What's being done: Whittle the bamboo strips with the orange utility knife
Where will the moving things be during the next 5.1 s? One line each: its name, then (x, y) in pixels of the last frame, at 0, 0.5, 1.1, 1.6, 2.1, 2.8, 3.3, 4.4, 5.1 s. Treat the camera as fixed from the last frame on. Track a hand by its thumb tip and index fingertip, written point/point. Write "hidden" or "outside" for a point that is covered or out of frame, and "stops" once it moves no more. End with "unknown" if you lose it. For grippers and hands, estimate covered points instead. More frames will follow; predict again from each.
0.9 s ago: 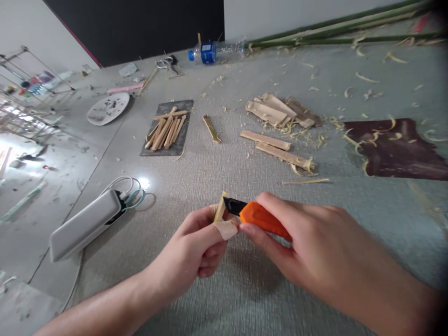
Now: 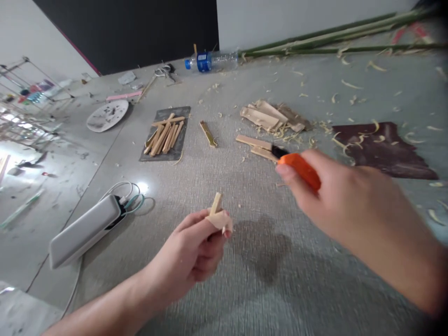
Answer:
orange utility knife: (297, 168) (267, 208) (260, 221) (260, 221) (259, 222) (261, 221) (260, 220) (260, 226) (256, 229)
short flat bamboo strip: (215, 206) (208, 224) (214, 207) (217, 207) (218, 207) (214, 209) (212, 212) (216, 211) (211, 217)
left hand: (233, 219)/(226, 243) (216, 217)/(229, 227) (217, 209)/(224, 226) (220, 209)/(226, 232) (220, 209)/(225, 234) (216, 206)/(223, 225) (213, 204)/(224, 219) (226, 215)/(224, 235) (235, 224)/(220, 235)
right hand: (258, 190)/(266, 191) (249, 216)/(274, 226) (250, 231)/(253, 224) (248, 234)/(253, 229) (249, 232)/(254, 229) (247, 232)/(252, 229) (248, 232)/(256, 232) (247, 239)/(249, 234) (246, 236)/(240, 220)

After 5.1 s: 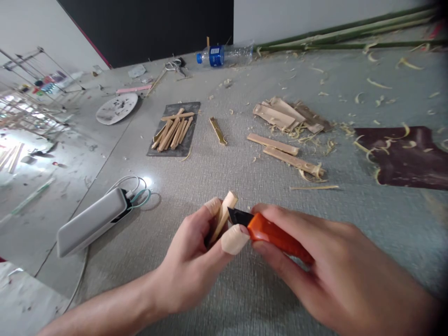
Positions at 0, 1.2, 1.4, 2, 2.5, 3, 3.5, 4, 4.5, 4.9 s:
orange utility knife: (270, 234) (286, 214) (276, 223) (273, 229) (275, 232) (275, 233) (275, 233) (266, 225) (306, 182) (270, 226)
short flat bamboo strip: (222, 217) (227, 215) (226, 214) (227, 217) (227, 219) (227, 218) (227, 219) (227, 214) (225, 209) (226, 216)
left hand: (249, 228)/(229, 237) (245, 221)/(240, 234) (245, 219)/(236, 231) (248, 223)/(234, 239) (254, 230)/(241, 238) (252, 227)/(242, 236) (252, 230)/(241, 239) (247, 219)/(233, 236) (243, 221)/(239, 237) (250, 226)/(235, 240)
right hand: (259, 241)/(252, 223) (265, 219)/(275, 224) (256, 231)/(262, 227) (253, 235)/(268, 240) (254, 238)/(271, 246) (255, 242)/(268, 244) (253, 239)/(266, 241) (251, 232)/(253, 214) (288, 182)/(301, 192) (252, 235)/(259, 229)

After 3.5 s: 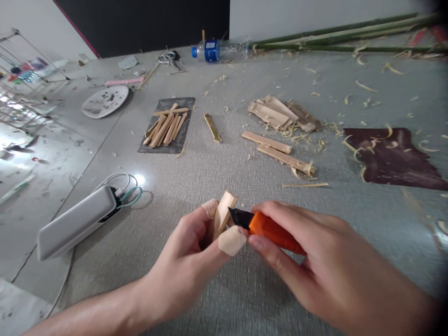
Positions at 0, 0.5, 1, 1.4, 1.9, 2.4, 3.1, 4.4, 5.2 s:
orange utility knife: (268, 230) (260, 222) (299, 179) (264, 223) (261, 230) (262, 231) (263, 232) (288, 198) (277, 208)
short flat bamboo strip: (221, 217) (221, 211) (220, 206) (220, 213) (219, 215) (220, 216) (220, 216) (218, 208) (216, 204)
left hand: (246, 228)/(235, 236) (241, 217)/(227, 233) (237, 218)/(233, 234) (244, 224)/(229, 237) (244, 226)/(232, 237) (244, 227)/(232, 234) (245, 227)/(233, 234) (231, 214)/(234, 229) (227, 210)/(235, 224)
right hand: (247, 236)/(259, 238) (244, 229)/(247, 211) (282, 179)/(293, 189) (246, 232)/(253, 226) (242, 238)/(251, 237) (243, 240)/(252, 240) (246, 241)/(242, 220) (263, 199)/(266, 194) (259, 215)/(256, 202)

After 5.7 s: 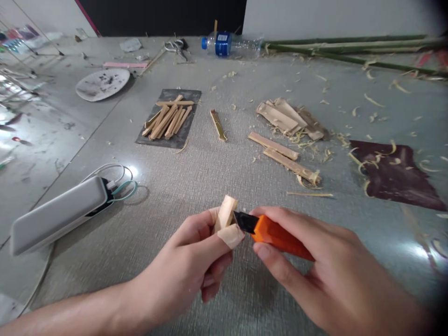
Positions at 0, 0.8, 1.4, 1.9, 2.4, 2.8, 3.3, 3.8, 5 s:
orange utility knife: (273, 234) (273, 238) (287, 193) (300, 202) (287, 210) (288, 212) (289, 220) (285, 239) (286, 239)
short flat bamboo strip: (225, 217) (225, 221) (230, 230) (227, 238) (234, 244) (236, 245) (229, 245) (223, 246) (225, 236)
left hand: (246, 226)/(234, 246) (254, 235)/(235, 251) (261, 240)/(243, 263) (239, 224)/(248, 238) (246, 228)/(251, 233) (249, 230)/(253, 234) (236, 223)/(249, 241) (235, 224)/(245, 243) (233, 221)/(241, 247)
right hand: (258, 242)/(253, 225) (255, 245)/(248, 228) (277, 202)/(281, 193) (274, 205)/(287, 210) (266, 211)/(276, 214) (265, 214)/(279, 220) (264, 225)/(274, 225) (258, 248)/(272, 250) (260, 248)/(279, 255)

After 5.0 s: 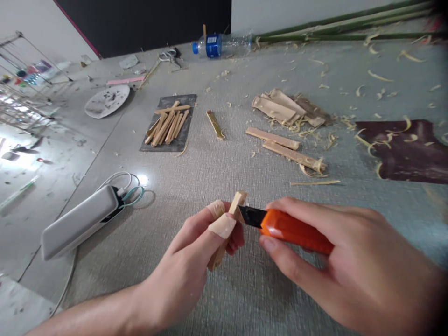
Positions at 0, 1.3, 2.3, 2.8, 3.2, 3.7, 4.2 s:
orange utility knife: (287, 229) (277, 234) (276, 236) (276, 236) (277, 242) (312, 172) (301, 202)
short flat bamboo strip: (226, 230) (227, 217) (227, 219) (227, 220) (224, 231) (230, 242) (227, 223)
left hand: (232, 214)/(243, 239) (242, 227)/(235, 236) (250, 231)/(241, 237) (248, 231)/(242, 234) (257, 238)/(244, 250) (256, 232)/(238, 255) (241, 217)/(247, 232)
right hand: (261, 239)/(283, 245) (255, 246)/(270, 245) (254, 248)/(276, 255) (252, 246)/(276, 255) (253, 256)/(269, 256) (285, 185)/(294, 188) (271, 211)/(311, 228)

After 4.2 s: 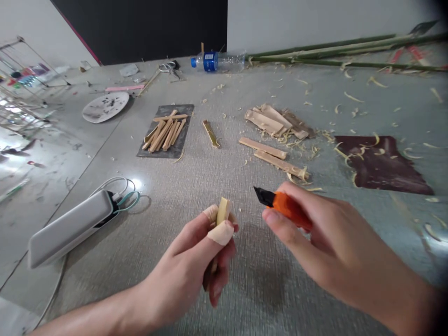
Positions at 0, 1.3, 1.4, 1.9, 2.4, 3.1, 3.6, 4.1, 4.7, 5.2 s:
orange utility knife: (285, 206) (310, 174) (311, 172) (277, 205) (275, 210) (262, 231) (261, 237) (254, 229) (289, 194) (286, 197)
short flat bamboo strip: (220, 226) (230, 247) (232, 247) (220, 213) (219, 216) (220, 219) (217, 228) (216, 225) (224, 219) (215, 227)
left hand: (232, 220)/(238, 234) (257, 244)/(241, 267) (259, 249)/(242, 269) (226, 220)/(234, 229) (231, 219)/(233, 232) (232, 230)/(232, 244) (244, 235)/(231, 248) (243, 228)/(228, 248) (228, 232)/(227, 223) (222, 208)/(230, 226)

